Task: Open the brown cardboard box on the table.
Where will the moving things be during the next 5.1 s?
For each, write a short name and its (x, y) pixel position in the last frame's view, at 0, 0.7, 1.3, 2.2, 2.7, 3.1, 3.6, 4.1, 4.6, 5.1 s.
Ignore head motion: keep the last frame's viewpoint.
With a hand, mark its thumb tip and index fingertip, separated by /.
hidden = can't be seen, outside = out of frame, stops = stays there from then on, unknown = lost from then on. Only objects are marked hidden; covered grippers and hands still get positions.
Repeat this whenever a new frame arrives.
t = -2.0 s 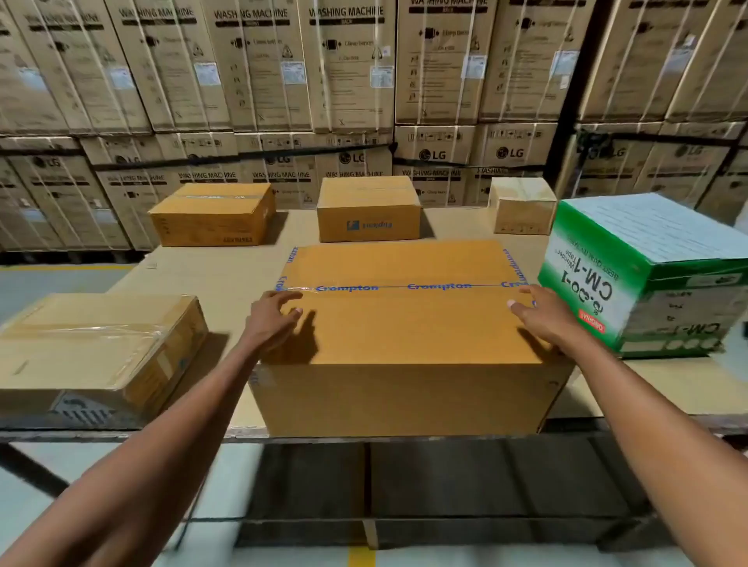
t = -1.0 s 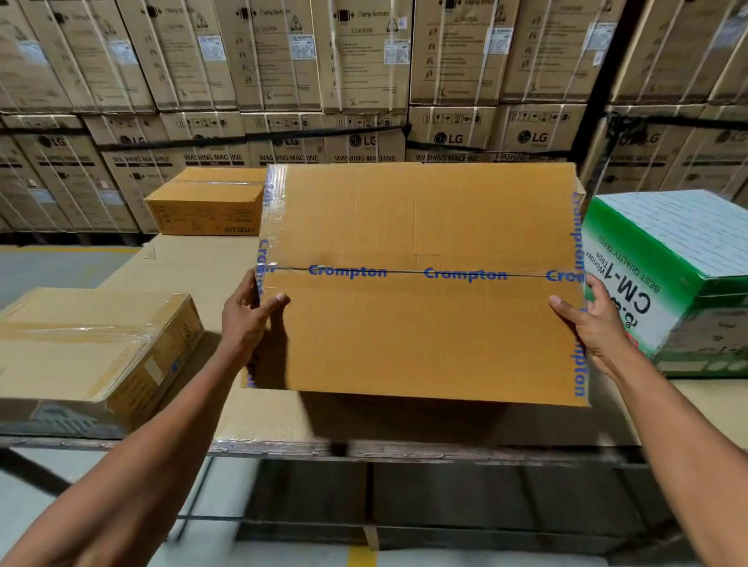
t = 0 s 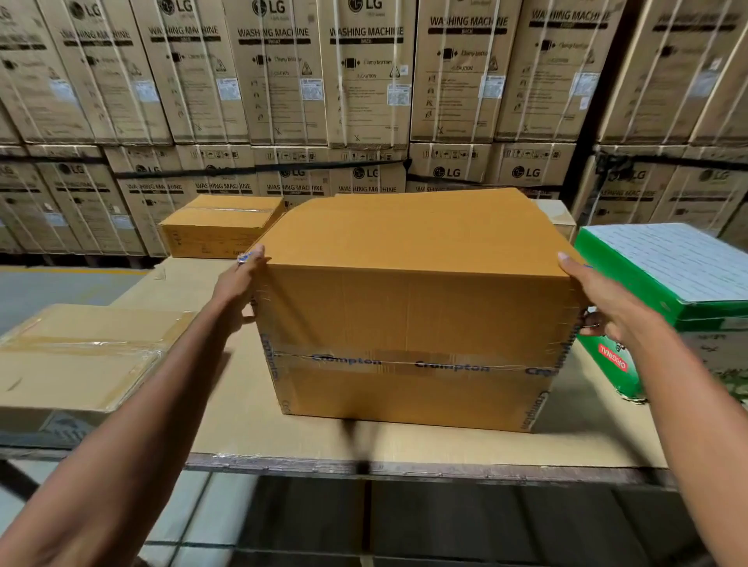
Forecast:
large brown cardboard box: (415, 304) (415, 253) (404, 354) (403, 371) (403, 379) (404, 378) (403, 377) (407, 377) (395, 392) (399, 418)
left hand: (260, 240)/(257, 258) (272, 348)/(266, 325) (270, 370)/(245, 358) (263, 368)/(247, 352) (259, 376)/(242, 360) (260, 376)/(244, 360) (260, 374)/(243, 360) (287, 369)/(245, 317) (199, 400)/(203, 381) (210, 449)/(227, 430)
right hand: (557, 256)/(558, 280) (547, 363)/(552, 339) (531, 382)/(537, 381) (546, 372)/(566, 361) (553, 385)/(574, 373) (552, 379)/(572, 369) (553, 379)/(573, 369) (549, 344)/(579, 329) (660, 416)/(626, 397) (575, 489)/(564, 440)

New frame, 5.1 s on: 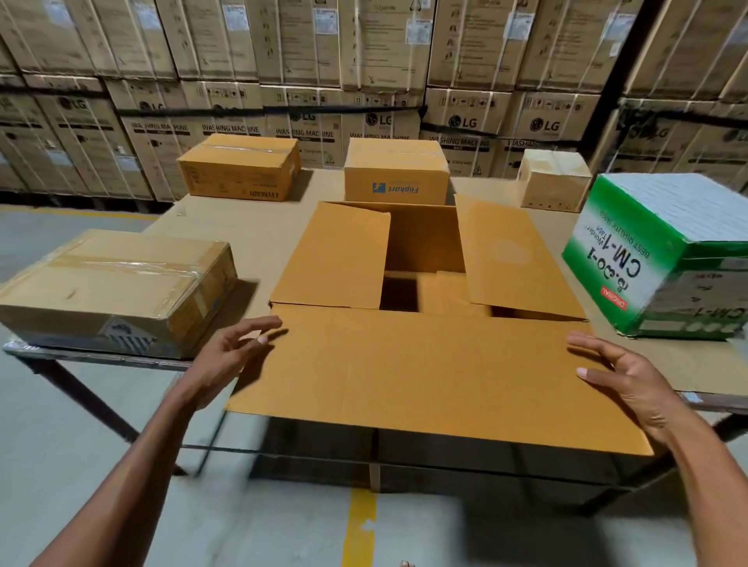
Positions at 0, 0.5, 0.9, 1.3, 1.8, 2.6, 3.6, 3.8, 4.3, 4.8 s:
large brown cardboard box: (427, 321) (423, 314) (424, 318) (424, 316) (428, 316) (419, 319) (416, 321) (419, 322) (407, 303) (407, 303)
left hand: (268, 336)/(280, 323) (315, 358)/(308, 329) (385, 331)/(385, 312) (430, 292)/(409, 283) (359, 232)/(338, 201) (309, 293)/(289, 271) (307, 294)/(289, 266) (306, 292)/(289, 265) (405, 280)/(395, 267) (691, 377)/(698, 370)
right hand: (576, 372)/(568, 341) (540, 376)/(543, 346) (457, 363)/(460, 319) (424, 361)/(437, 316) (423, 365)/(438, 313) (443, 305)/(463, 297) (529, 291)/(563, 277) (529, 289)/(560, 283) (568, 311)/(576, 304) (733, 397)/(730, 389)

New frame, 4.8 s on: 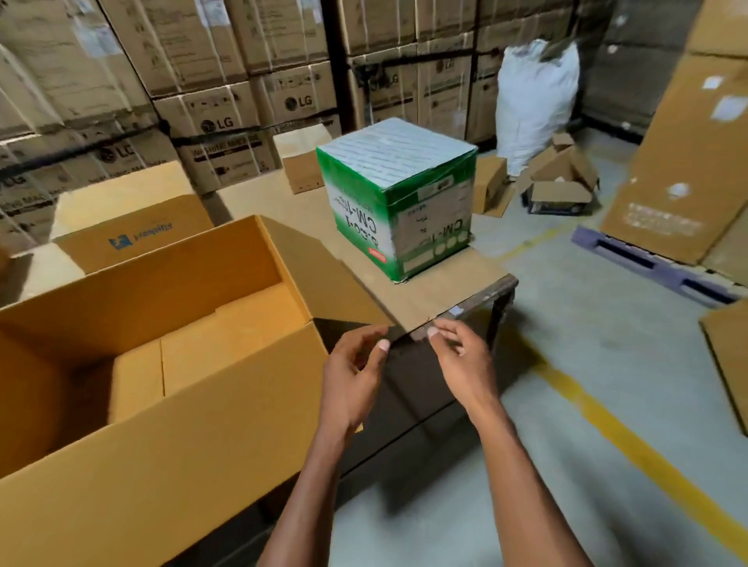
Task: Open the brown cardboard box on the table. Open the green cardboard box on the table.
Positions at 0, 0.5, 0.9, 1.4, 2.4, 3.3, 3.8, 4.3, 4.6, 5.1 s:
green and white cardboard box: (397, 196) (397, 196) (397, 196) (403, 197) (401, 158) (431, 150) (432, 134) (418, 169) (416, 185) (441, 159)
left hand: (385, 342)/(389, 330) (450, 255)/(445, 243) (408, 173)/(381, 166) (387, 164)/(374, 182) (408, 207)/(383, 192) (367, 117)/(344, 138) (406, 127)/(388, 127) (420, 218)/(391, 197) (428, 231)/(399, 229) (444, 147)/(424, 130)
right hand: (432, 331)/(433, 322) (501, 254)/(497, 250) (482, 165)/(480, 160) (449, 137)/(446, 150) (459, 180)/(459, 150) (462, 83)/(453, 99) (455, 107)/(446, 109) (464, 199)/(468, 169) (469, 220)/(474, 206) (459, 146)/(452, 135)

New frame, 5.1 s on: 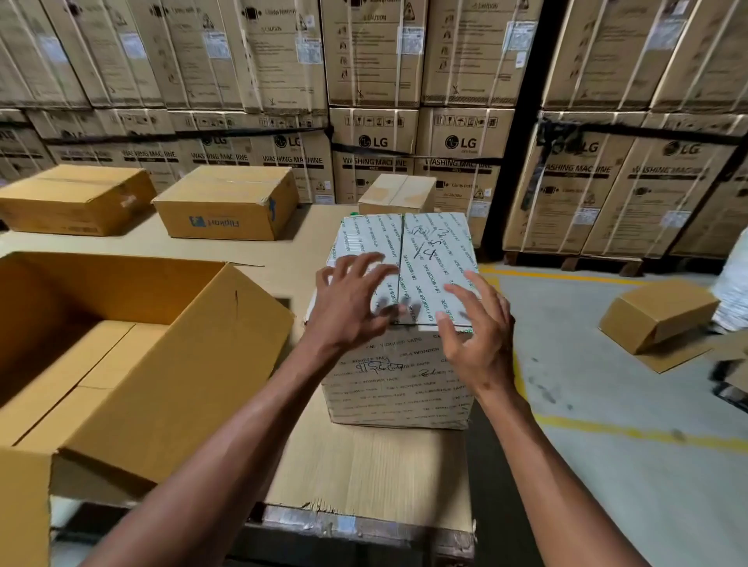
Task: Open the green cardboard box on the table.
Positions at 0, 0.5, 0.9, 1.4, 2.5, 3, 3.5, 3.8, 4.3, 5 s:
left hand: (407, 305)/(399, 266) (377, 262)/(398, 256) (277, 265)/(261, 252) (325, 298)/(304, 287) (315, 306)/(324, 288) (370, 291)/(381, 283) (374, 235)/(383, 227) (355, 358)/(375, 337) (386, 357)/(389, 317) (388, 355)/(382, 329)
right hand: (441, 314)/(445, 291) (429, 325)/(429, 310) (425, 324)/(429, 309) (421, 309)/(420, 294) (522, 303)/(528, 306) (497, 319)/(489, 320) (515, 309)/(510, 309) (499, 301)/(495, 296) (455, 262)/(447, 257) (401, 256)/(415, 205)

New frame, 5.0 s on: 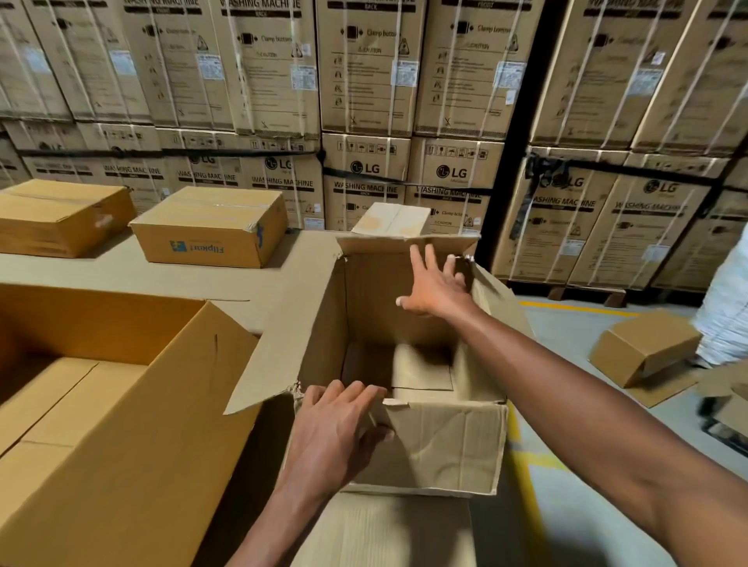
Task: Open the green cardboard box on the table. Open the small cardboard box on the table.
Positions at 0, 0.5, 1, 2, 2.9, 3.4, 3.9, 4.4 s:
green and white cardboard box: (403, 368) (398, 377) (403, 378) (369, 356) stops
left hand: (393, 428)/(384, 392) (395, 435)/(385, 395) (399, 413)/(392, 379) (711, 507)/(722, 484) (615, 298)/(606, 287) (542, 242)/(534, 236) (481, 222)/(473, 217) (415, 215)/(405, 214)
right hand: (402, 301)/(417, 246) (418, 287)/(423, 249) (418, 287)/(432, 252) (745, 518)/(724, 485) (638, 306)/(629, 300) (546, 246)/(537, 244) (485, 221)/(476, 219) (430, 201)/(422, 200)

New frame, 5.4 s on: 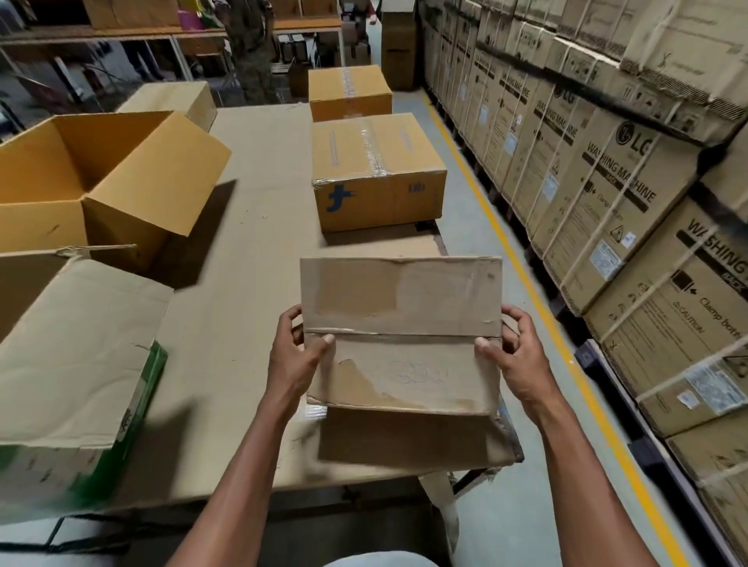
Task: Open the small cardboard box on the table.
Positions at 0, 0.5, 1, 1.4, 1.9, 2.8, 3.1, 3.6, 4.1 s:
small pale cardboard box: (402, 336) (405, 326) (404, 328) (400, 299) (404, 328) (407, 349) (408, 347) (399, 346) (398, 345)
left hand: (333, 339)/(309, 309) (347, 367)/(327, 339) (307, 290)/(324, 293) (318, 343)/(308, 312) (345, 398)/(319, 358) (366, 410)/(373, 402) (431, 379)/(427, 354) (379, 352)/(334, 304) (385, 395)/(345, 335)
right hand: (479, 345)/(495, 314) (467, 349)/(483, 320) (495, 284)/(472, 304) (490, 334)/(483, 312) (473, 394)/(489, 357) (456, 409)/(456, 385) (440, 408)/(441, 381) (435, 401)/(438, 377) (380, 369)/(386, 345)

